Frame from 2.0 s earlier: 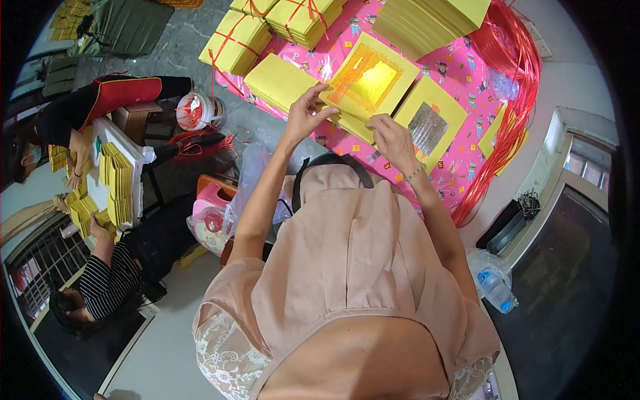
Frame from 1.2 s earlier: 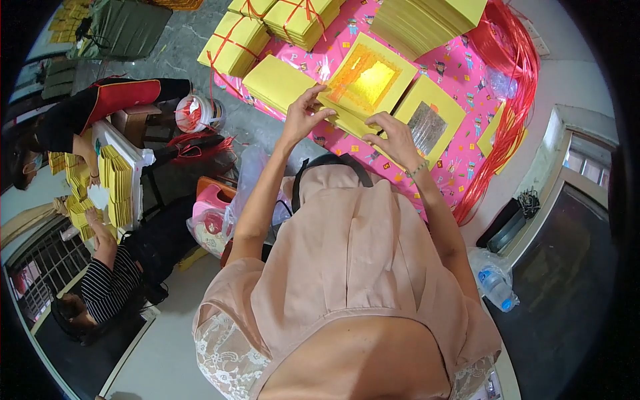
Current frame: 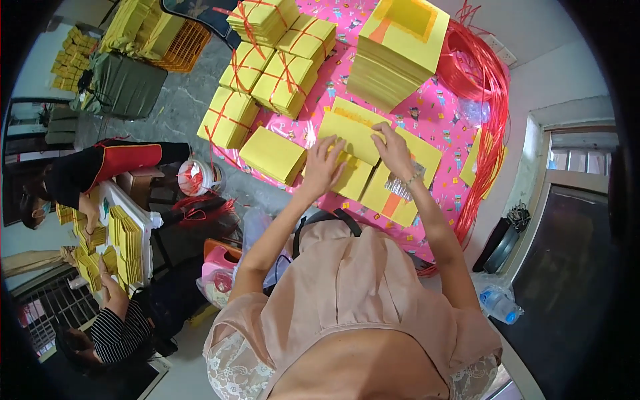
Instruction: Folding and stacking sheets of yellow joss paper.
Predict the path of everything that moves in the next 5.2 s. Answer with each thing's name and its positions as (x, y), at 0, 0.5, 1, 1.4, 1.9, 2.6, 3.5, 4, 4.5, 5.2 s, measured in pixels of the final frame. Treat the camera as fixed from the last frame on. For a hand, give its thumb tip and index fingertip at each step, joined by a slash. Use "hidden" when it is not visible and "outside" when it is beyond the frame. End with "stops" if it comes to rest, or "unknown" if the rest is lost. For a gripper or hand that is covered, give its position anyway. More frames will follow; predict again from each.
left hand: (344, 163)/(341, 140) (358, 165)/(356, 139) (355, 166)/(356, 142) (354, 166)/(356, 144) (353, 166)/(355, 145) (352, 165)/(355, 144) (350, 162)/(351, 142) (353, 161)/(354, 141) (352, 168)/(349, 144) (355, 145)/(334, 128)
right hand: (375, 136)/(377, 128) (377, 122)/(379, 114) (376, 123)/(379, 116) (376, 123)/(378, 116) (370, 148)/(392, 126) (368, 155)/(380, 149) (366, 150)/(377, 147) (366, 147)/(374, 142) (366, 153)/(372, 152) (368, 148)/(372, 147)

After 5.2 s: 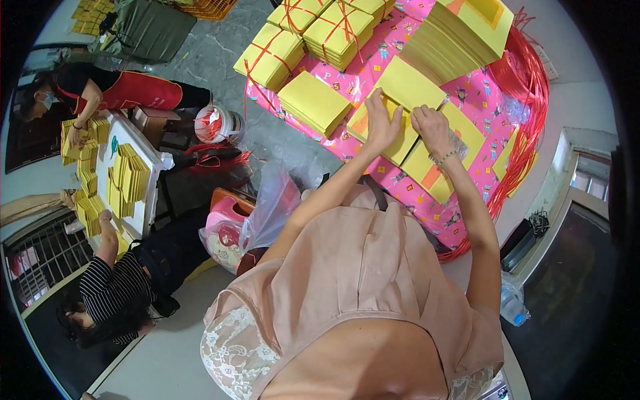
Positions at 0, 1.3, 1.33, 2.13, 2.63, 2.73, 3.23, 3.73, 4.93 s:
yellow joss paper sheets with gold foil: (410, 88) (306, 101) (306, 102) (312, 104) stops
left hand: (402, 109)/(382, 88) (298, 111)/(281, 101) (298, 112)/(280, 101) (306, 116)/(296, 98) (302, 110)/(292, 95) (301, 109)/(292, 94) (347, 135)/(343, 109) (358, 135)/(348, 108) (363, 133)/(350, 119)
right hand: (412, 116)/(418, 116) (410, 147)/(410, 139) (409, 148)/(410, 139) (389, 161)/(399, 145) (392, 156)/(396, 150) (391, 155)/(395, 151) (390, 154)/(397, 153) (396, 147)/(401, 148) (399, 145)/(402, 147)

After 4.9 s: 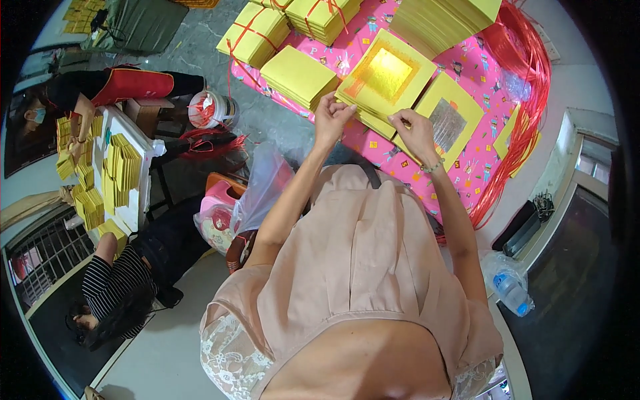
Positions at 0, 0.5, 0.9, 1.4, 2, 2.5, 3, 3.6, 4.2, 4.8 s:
yellow joss paper sheets with gold foil: (387, 76) (388, 76) (387, 76) (388, 78) (394, 66) stops
left hand: (353, 106)/(339, 93) (353, 105)/(342, 94) (356, 109)/(338, 91) (354, 104)/(358, 96) (379, 99)/(388, 74) (387, 102)/(396, 77) stops
right hand: (392, 118)/(395, 121) (391, 118)/(395, 121) (391, 118)/(395, 121) (386, 123)/(393, 119) (416, 76)/(421, 70) (418, 70)/(422, 64) (417, 70)/(422, 64) (419, 70)/(427, 64) (394, 95)/(399, 93) (394, 93)/(396, 91)

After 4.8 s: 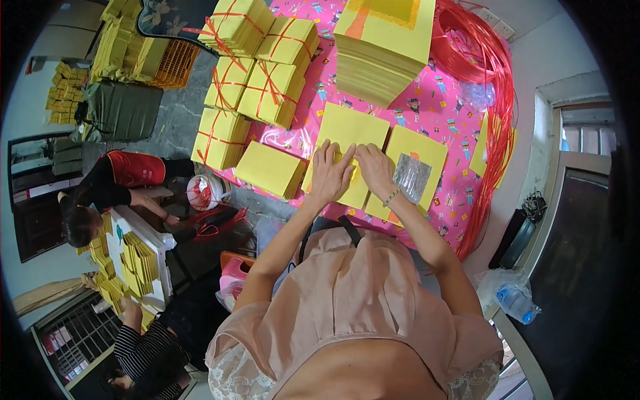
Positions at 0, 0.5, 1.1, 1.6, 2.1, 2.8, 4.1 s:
yellow joss paper sheets with gold foil: (353, 130) (353, 128) (351, 127) (352, 124) (322, 132) (267, 164) (271, 167)
left hand: (351, 168)/(352, 146) (346, 172)/(344, 150) (347, 171)/(344, 147) (343, 140)/(319, 134) (311, 139)/(286, 133) (257, 172)/(240, 170) (266, 176)/(258, 160)
right hand: (357, 157)/(360, 154) (354, 156)/(362, 153) (353, 152)/(362, 149) (357, 151)/(360, 143) (359, 154)/(361, 138) (371, 179)/(372, 168) (356, 193)/(359, 189)

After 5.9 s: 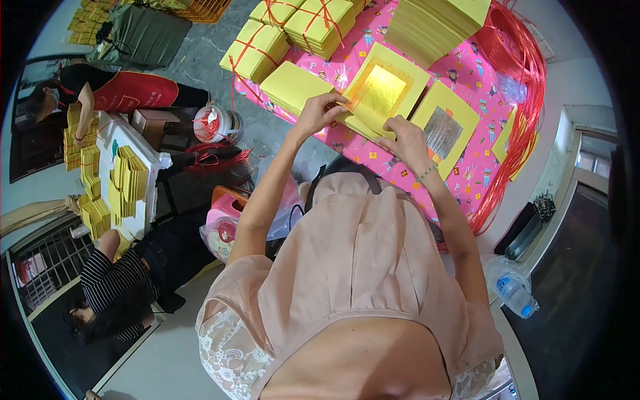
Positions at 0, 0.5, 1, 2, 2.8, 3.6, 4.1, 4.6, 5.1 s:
yellow joss paper sheets with gold foil: (385, 90) (384, 90) (384, 89) (384, 86) (385, 86) (389, 78) stops
left hand: (344, 108)/(345, 102) (346, 119)/(347, 105) (348, 122)/(351, 99) (351, 111)/(353, 88) (354, 112)/(352, 90) (389, 112)/(394, 87) (388, 116)/(389, 90) stops
right hand: (379, 141)/(389, 129) (383, 137)/(393, 133) (386, 133)/(395, 129) (384, 134)/(390, 125) (383, 130)/(386, 122) (408, 78)/(414, 72) (408, 78)/(415, 72) (415, 89)/(423, 80) (396, 114)/(398, 102)

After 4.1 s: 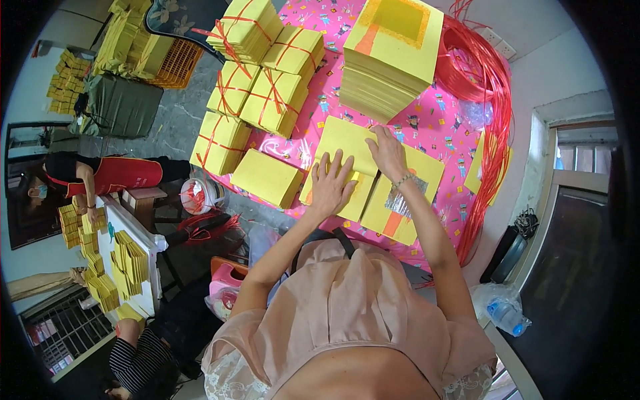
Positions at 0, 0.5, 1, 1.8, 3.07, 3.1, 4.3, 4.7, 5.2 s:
yellow joss paper sheets with gold foil: (348, 146) (350, 147) (350, 147) (351, 147) (352, 142) (352, 141) (266, 157) (260, 167) (262, 172)
left hand: (354, 184)/(351, 158) (354, 183)/(350, 159) (352, 184)/(349, 159) (352, 189)/(347, 163) (350, 183)/(343, 158) (351, 182)/(344, 157) (259, 175)/(227, 165) (256, 182)/(229, 173) (257, 187)/(233, 174)
right hand: (368, 139)/(375, 130) (375, 153)/(382, 142) (362, 180)/(362, 168) (356, 191)/(360, 170) (358, 182)/(361, 167) (359, 180)/(362, 165) (375, 186)/(374, 176) (376, 194)/(374, 185) (380, 198)/(377, 188)

